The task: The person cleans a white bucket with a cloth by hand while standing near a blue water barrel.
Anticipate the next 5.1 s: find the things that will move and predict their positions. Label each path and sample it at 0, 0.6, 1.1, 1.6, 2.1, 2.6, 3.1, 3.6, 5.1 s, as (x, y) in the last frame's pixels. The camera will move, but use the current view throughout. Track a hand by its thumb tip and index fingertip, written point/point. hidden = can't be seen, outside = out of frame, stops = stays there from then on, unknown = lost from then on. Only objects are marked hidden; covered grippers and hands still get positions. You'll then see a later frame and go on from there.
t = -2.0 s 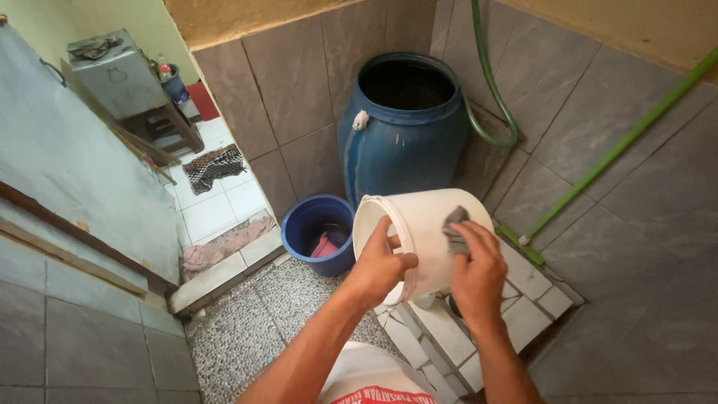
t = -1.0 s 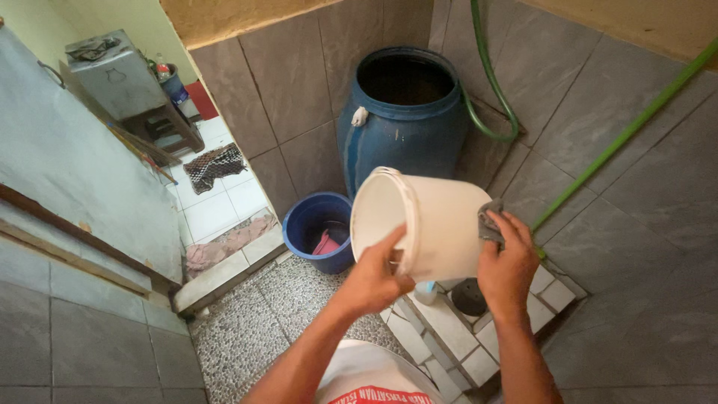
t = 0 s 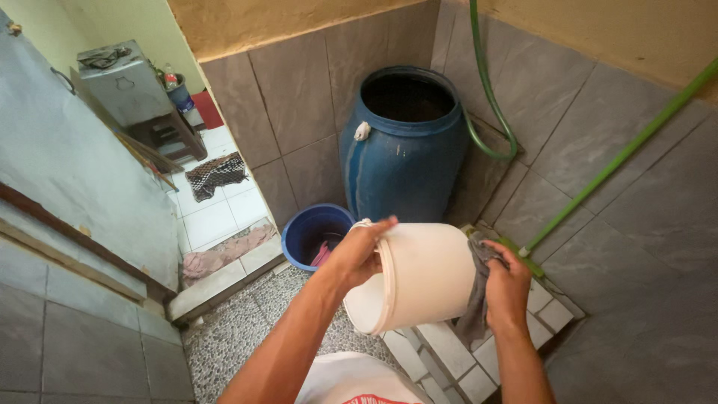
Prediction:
white plastic bucket: (413, 275) (415, 223) (420, 229) (425, 250) (402, 237) (404, 228) (418, 269) (407, 222) (389, 253)
gray cloth: (479, 275) (439, 242) (428, 244) (504, 251) (467, 276) (487, 261) (482, 263) (454, 265) (453, 286)
left hand: (393, 221)/(400, 231) (410, 267)/(405, 217) (407, 253)/(400, 214) (362, 205)/(374, 218) (333, 200)/(344, 226) (323, 195)/(343, 209) (358, 211)/(365, 238) (333, 195)/(348, 216) (325, 211)/(341, 228)
right hand: (490, 261)/(481, 243) (455, 268)/(438, 237) (448, 275)/(426, 248) (502, 242)/(505, 222) (473, 268)/(458, 249) (506, 257)/(490, 231) (494, 255)/(481, 233) (474, 278)/(452, 260) (468, 271)/(455, 254)

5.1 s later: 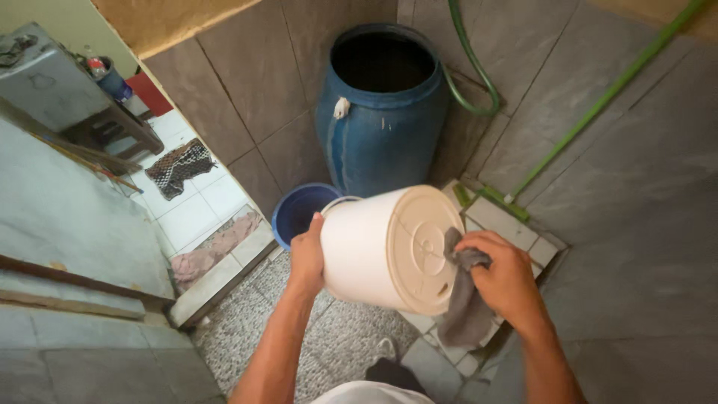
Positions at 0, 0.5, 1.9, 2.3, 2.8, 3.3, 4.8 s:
white plastic bucket: (390, 249) (437, 257) (439, 266) (421, 224) (423, 217) (432, 240) (422, 232)
gray cloth: (464, 281) (485, 227) (498, 228) (475, 256) (497, 246) (513, 231) (476, 252)
left hand: (318, 217)/(337, 230) (366, 219)/(384, 230) (377, 209)/(390, 232) (353, 194)/(365, 216) (351, 188)/(368, 208) (361, 196)/(376, 212) (356, 195)/(367, 220)
right hand: (477, 263)/(462, 248) (512, 213)/(508, 194) (499, 238)/(498, 215) (483, 266)/(472, 245) (501, 253)/(495, 236) (516, 233)/(516, 213) (484, 265)/(471, 242)

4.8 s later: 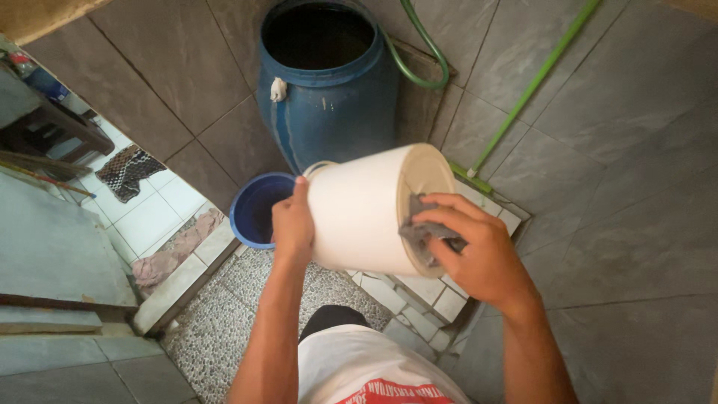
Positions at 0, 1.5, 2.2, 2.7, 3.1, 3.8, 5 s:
white plastic bucket: (378, 211) (400, 241) (395, 231) (399, 248) (381, 219) (388, 224) (377, 214)
gray cloth: (424, 229) (465, 205) (454, 220) (453, 210) (427, 246) (434, 237) (428, 236)
left hand: (302, 180)/(319, 205) (321, 188)/(340, 204) (317, 191)/(337, 205) (326, 192)/(344, 211) (308, 191)/(327, 211) (312, 183)/(329, 212) (302, 181)/(319, 206)
right hand: (433, 242)/(419, 219) (470, 209)/(467, 183) (458, 228)/(454, 206) (465, 218)/(456, 194) (439, 255)/(426, 235) (445, 249)/(431, 226) (435, 246)/(423, 223)

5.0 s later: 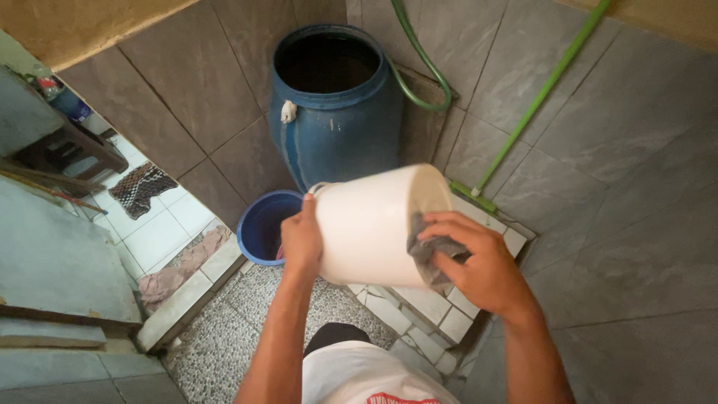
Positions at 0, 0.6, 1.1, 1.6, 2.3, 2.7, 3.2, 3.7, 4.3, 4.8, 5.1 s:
white plastic bucket: (381, 228) (379, 227) (373, 211) (385, 219) (375, 212) (395, 243) (395, 253) (381, 223) (374, 211) (379, 212) (391, 242)
gray cloth: (430, 249) (432, 254) (446, 241) (460, 228) (443, 242) (470, 216) (452, 229) (439, 256) (447, 254) (463, 228) (434, 244)
left hand: (309, 196)/(325, 220) (307, 196)/(322, 217) (296, 192)/(318, 213) (306, 194)/(326, 210) (298, 192)/(320, 211) (314, 198)/(334, 218) (328, 197)/(336, 228) (309, 189)/(323, 213) (300, 188)/(320, 212) (294, 189)/(318, 205) (318, 197)/(328, 223)
right hand: (436, 259)/(426, 236) (437, 261)/(426, 245) (451, 250)/(440, 232) (464, 234)/(460, 213) (449, 251)/(438, 232) (479, 215)/(470, 191) (457, 232)/(449, 213) (444, 261)/(430, 241) (451, 258)/(439, 237) (469, 235)/(462, 213) (446, 251)/(433, 225)

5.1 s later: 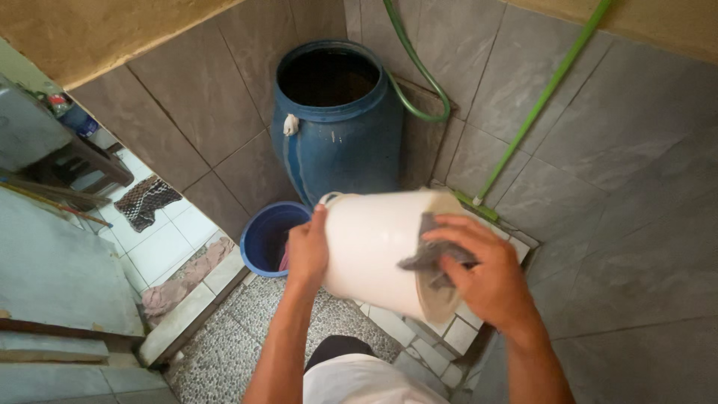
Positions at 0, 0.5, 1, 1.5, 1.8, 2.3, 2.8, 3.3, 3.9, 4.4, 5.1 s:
white plastic bucket: (392, 252) (371, 224) (374, 222) (394, 241) (400, 221) (406, 247) (407, 262) (387, 219) (382, 212) (384, 206) (389, 222)
gray cloth: (432, 255) (434, 264) (455, 246) (480, 224) (487, 224) (482, 238) (470, 230) (420, 238) (433, 230) (400, 235) (430, 230)
left hand: (320, 209)/(329, 234) (295, 202)/(313, 223) (295, 205)/(318, 217) (313, 206)/(336, 229) (338, 211)/(353, 215) (336, 199)/(368, 208) (365, 228)/(378, 230) (349, 206)/(357, 195) (376, 257)/(378, 214) (387, 270)/(389, 235) (391, 292)/(405, 249)
right hand: (444, 261)/(430, 236) (441, 268)/(425, 250) (454, 256)/(449, 242) (483, 223)/(484, 204) (497, 222)/(490, 205) (489, 233)/(481, 219) (478, 232)/(483, 218) (422, 250)/(419, 231) (436, 242)/(429, 225) (415, 258)/(397, 236) (440, 249)/(427, 222)

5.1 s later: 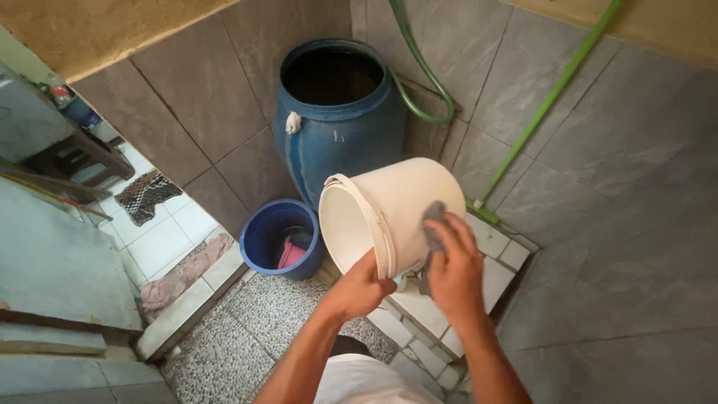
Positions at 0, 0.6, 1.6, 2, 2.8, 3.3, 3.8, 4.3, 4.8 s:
white plastic bucket: (392, 221) (392, 245) (389, 205) (424, 229) (405, 225) (413, 233) (406, 244) (368, 255) (395, 220)
gray cloth: (433, 230) (427, 238) (441, 236) (432, 221) (450, 237) (478, 235) (441, 237) (414, 247) (438, 221)
left hand: (393, 291)/(407, 248) (409, 307)/(420, 262) (385, 246)/(387, 213) (407, 299)/(416, 275) (400, 295)/(417, 262) (395, 301)/(416, 255) (416, 309)/(437, 279) (358, 205)/(375, 205) (390, 257)/(397, 219)
right hand: (443, 250)/(430, 221) (408, 250)/(423, 224) (443, 243)/(436, 222) (435, 241)/(425, 221) (453, 249)/(448, 234) (484, 239)/(482, 223) (421, 251)/(430, 231) (402, 262)/(406, 244) (442, 238)/(434, 214)

